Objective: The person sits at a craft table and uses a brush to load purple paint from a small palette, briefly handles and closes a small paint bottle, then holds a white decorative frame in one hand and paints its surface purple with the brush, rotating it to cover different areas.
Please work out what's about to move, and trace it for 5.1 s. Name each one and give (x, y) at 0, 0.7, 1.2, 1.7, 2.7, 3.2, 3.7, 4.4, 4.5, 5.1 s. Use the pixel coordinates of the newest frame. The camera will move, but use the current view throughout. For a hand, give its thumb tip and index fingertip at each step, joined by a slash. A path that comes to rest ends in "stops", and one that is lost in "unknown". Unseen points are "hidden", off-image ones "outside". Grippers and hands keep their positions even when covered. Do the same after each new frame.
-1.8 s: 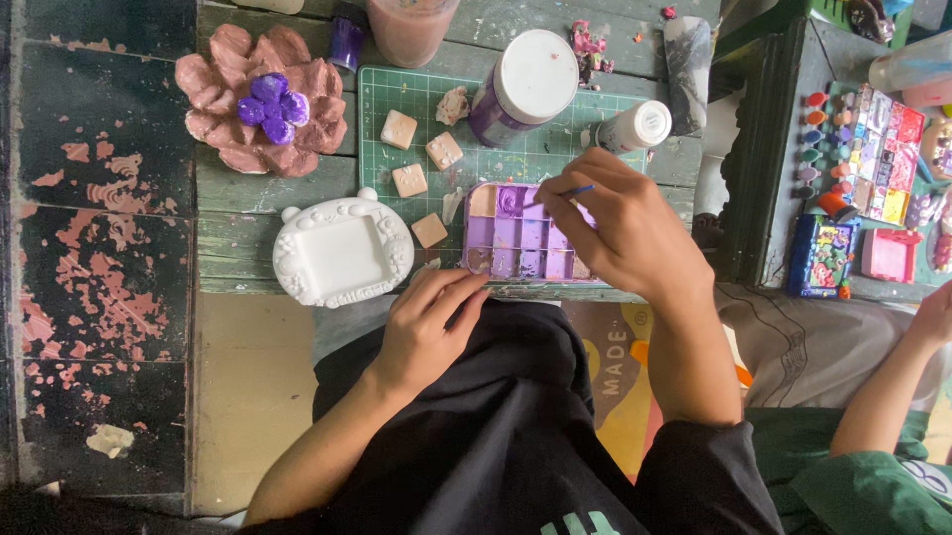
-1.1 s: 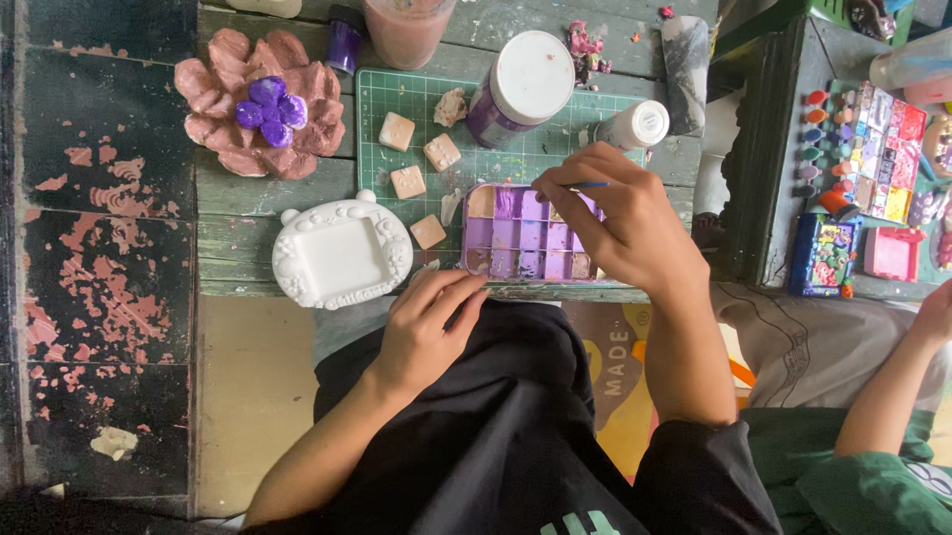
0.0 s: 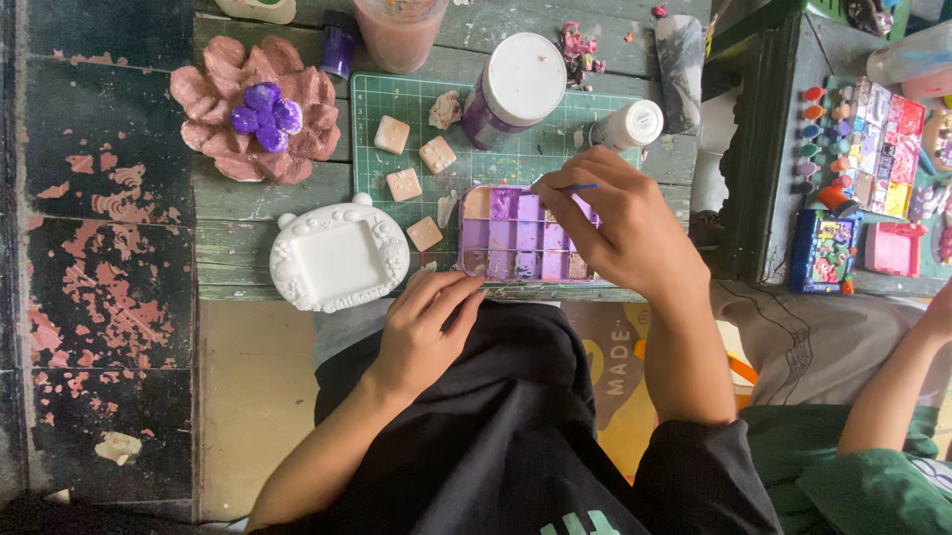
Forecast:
blue-handled paintbrush: (561, 189) (602, 180) (622, 185) (614, 191) (622, 220) (605, 218) (610, 215) (582, 216) (577, 213) (574, 210)
white decorative plaster frame: (339, 256) (339, 256) (339, 256) (339, 256) (342, 257) (344, 256) (343, 258) (352, 317) (354, 317) (377, 348)
left hand: (478, 296)/(475, 279) (478, 296)/(477, 280) (479, 296)/(478, 280) (481, 301)/(478, 283) (362, 315)/(335, 203) (372, 316)/(346, 200) (366, 304)/(335, 204) (386, 387)/(315, 261) (387, 389)/(318, 261) (357, 439)/(370, 274)
right hand: (552, 201)/(550, 195) (597, 188)/(593, 173) (616, 188)/(609, 182) (612, 190)/(608, 191) (641, 220)/(632, 214) (606, 223)/(601, 213) (617, 222)/(613, 212) (580, 217)/(577, 209) (575, 216)/(573, 207) (570, 212)/(570, 201)

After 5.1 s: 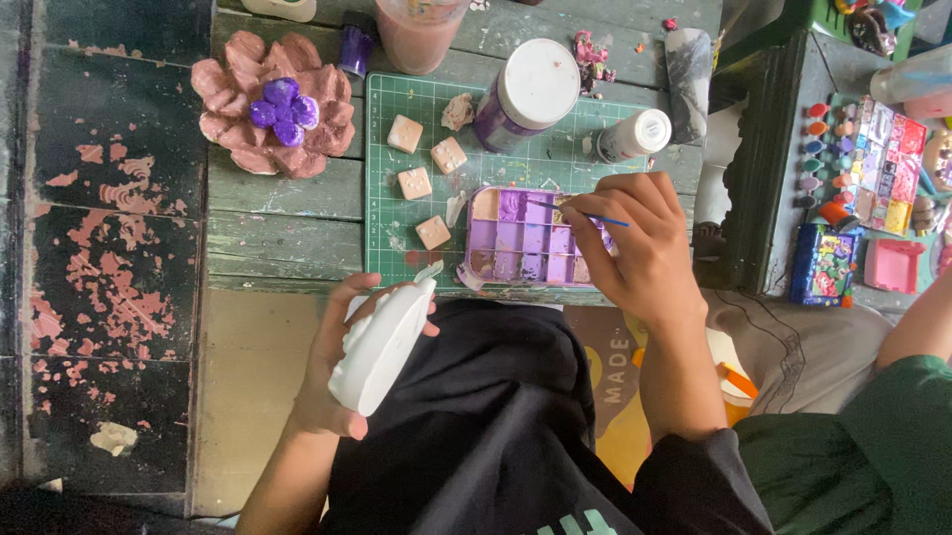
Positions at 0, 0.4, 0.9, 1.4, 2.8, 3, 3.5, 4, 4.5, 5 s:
blue-handled paintbrush: (582, 214) (721, 324) (638, 373) (643, 373) (641, 362) (624, 424) (630, 397) (611, 443) (618, 417) (625, 396)
white decorative plaster frame: (382, 343) (437, 335) (454, 338) stops
left hand: (361, 432)/(377, 270) (450, 410)/(419, 265) (482, 401)/(428, 275) (479, 416)/(436, 284) (475, 425)/(440, 291) (473, 423)/(438, 290) (472, 424)/(438, 291) (473, 420)/(438, 288) (477, 414)/(434, 285) (479, 413)/(434, 286)
right hand: (577, 216)/(578, 205) (727, 312)/(705, 312) (667, 383)/(644, 364) (665, 379)/(640, 361) (647, 375)/(618, 363) (628, 426)/(604, 406) (631, 398)/(605, 387) (616, 460)/(589, 427) (610, 431)/(590, 403) (606, 413)/(591, 390)

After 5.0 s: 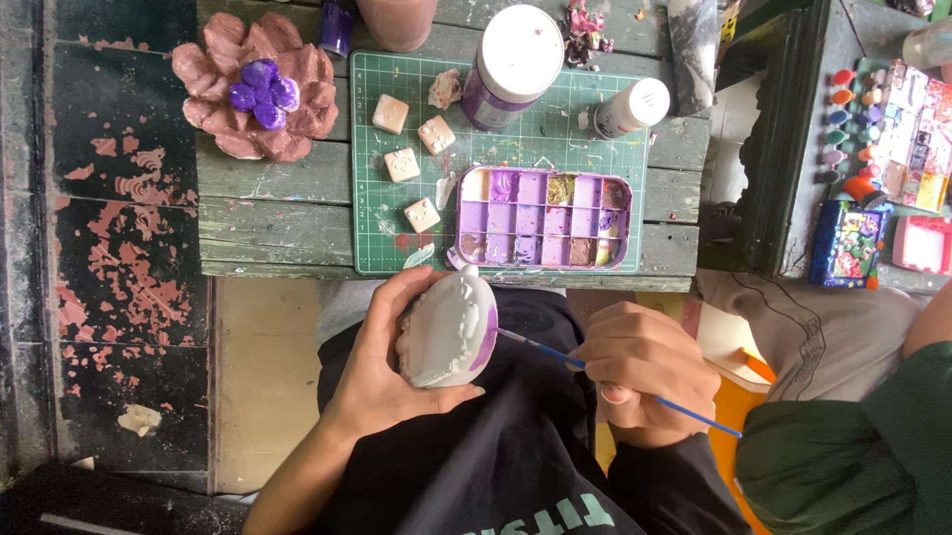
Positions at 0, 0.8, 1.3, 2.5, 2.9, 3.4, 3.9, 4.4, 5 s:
blue-handled paintbrush: (614, 380) (610, 400) (609, 422) (609, 438) (628, 358) (622, 364) (612, 406) (634, 362) (622, 346)
left hand: (472, 398)/(426, 270) (471, 401)/(427, 272) (473, 407)/(429, 275) (466, 417)/(429, 278) stops
right hand: (591, 398)/(582, 375) (601, 404)/(586, 387) (610, 424)/(590, 398) (606, 458)/(581, 420) (632, 379)/(606, 368) (619, 364)/(600, 363) (601, 417)/(583, 394) (649, 366)/(617, 359) (625, 347)/(606, 337)

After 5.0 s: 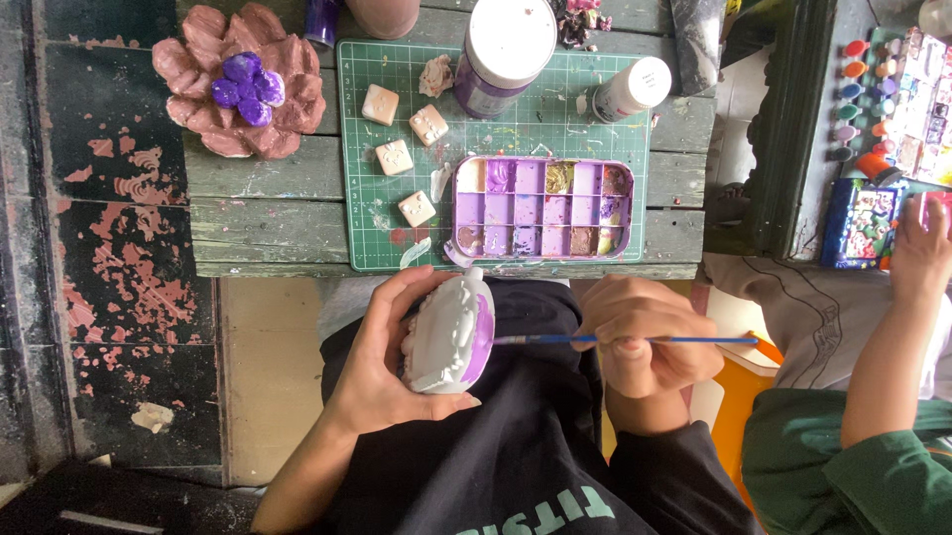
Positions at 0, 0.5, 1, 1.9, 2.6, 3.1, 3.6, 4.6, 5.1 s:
blue-handled paintbrush: (625, 339) (599, 352) (588, 334) (587, 417) (584, 410) (629, 357) (643, 292) (564, 176) (673, 211)
left hand: (465, 410)/(426, 269) (471, 399)/(427, 265) (475, 403)/(432, 266) (477, 393)/(431, 261) (476, 394)/(434, 263) (475, 397)/(434, 264) (472, 400)/(434, 266) (459, 385)/(463, 306) (460, 357)/(466, 307)
right hand: (627, 341)/(607, 330) (599, 358)/(595, 340) (585, 332)/(582, 329) (574, 420)/(575, 389) (570, 418)/(568, 390) (603, 370)/(598, 361) (646, 278)/(635, 280) (560, 162)/(567, 166) (673, 204)/(671, 209)

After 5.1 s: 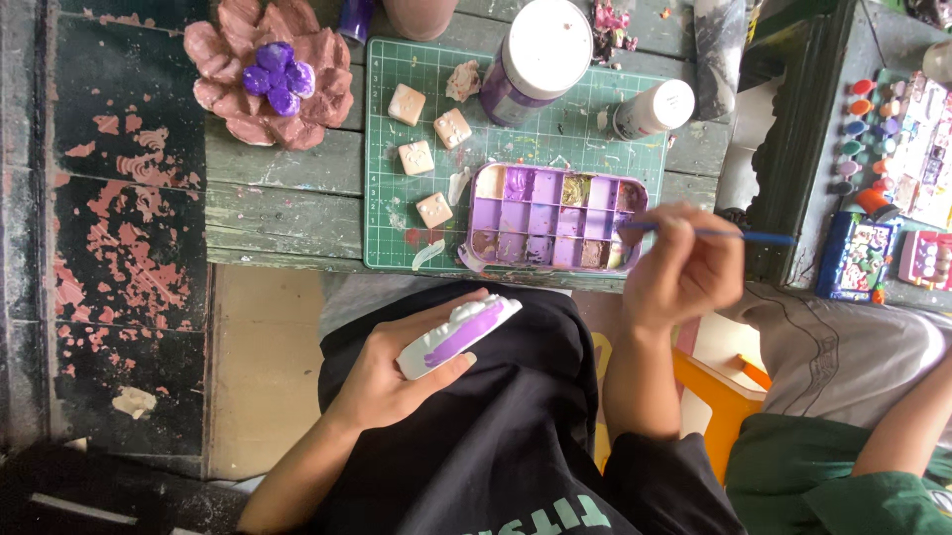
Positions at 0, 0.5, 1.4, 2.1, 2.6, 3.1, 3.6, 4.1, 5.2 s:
blue-handled paintbrush: (684, 230) (667, 345) (613, 284) (598, 284) (642, 362) (606, 439) (629, 399) (638, 375) (627, 366)
white decorative plaster frame: (457, 334) (469, 345) (475, 334) (487, 346) (463, 324) (457, 320) stops
left hand: (466, 360)/(474, 310) (473, 359)/(471, 338) (482, 356)/(474, 306) (502, 361)/(493, 309) (461, 331)/(472, 304) (456, 330)/(467, 306) (456, 329)/(467, 305) (458, 329)/(469, 306) (460, 325)/(463, 302)
right hand: (685, 224)/(683, 228) (712, 343)/(686, 336) (672, 285)/(642, 278) (650, 292)/(621, 279) (692, 371)/(658, 353) (629, 438)/(607, 416) (644, 410)/(617, 390) (643, 398)/(611, 380) (636, 370)/(610, 363)

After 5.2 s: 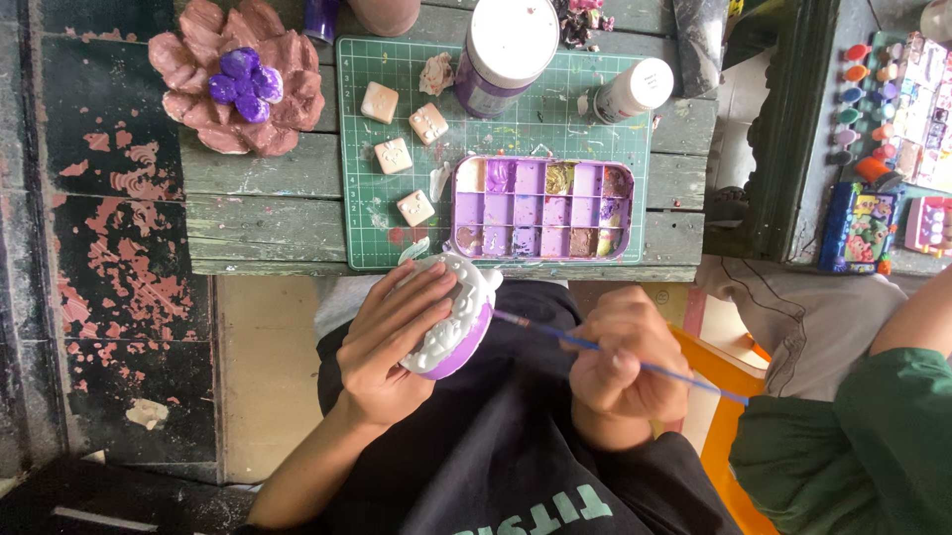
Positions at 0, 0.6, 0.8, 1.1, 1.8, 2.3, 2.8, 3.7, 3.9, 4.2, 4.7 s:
blue-handled paintbrush: (617, 355) (615, 364) (575, 420) (606, 385) (589, 437) (594, 435) (611, 424) (642, 406) (622, 380) (638, 352) (644, 311)
right hand: (625, 359)/(602, 353) (620, 366)/(598, 362) (583, 417)/(567, 401) (603, 393)/(587, 383) (591, 453)/(580, 423) (601, 445)/(583, 420) (616, 448)/(598, 411) (651, 431)/(638, 393) (634, 390)/(625, 363) (659, 347)/(638, 335) (663, 308)/(642, 310)

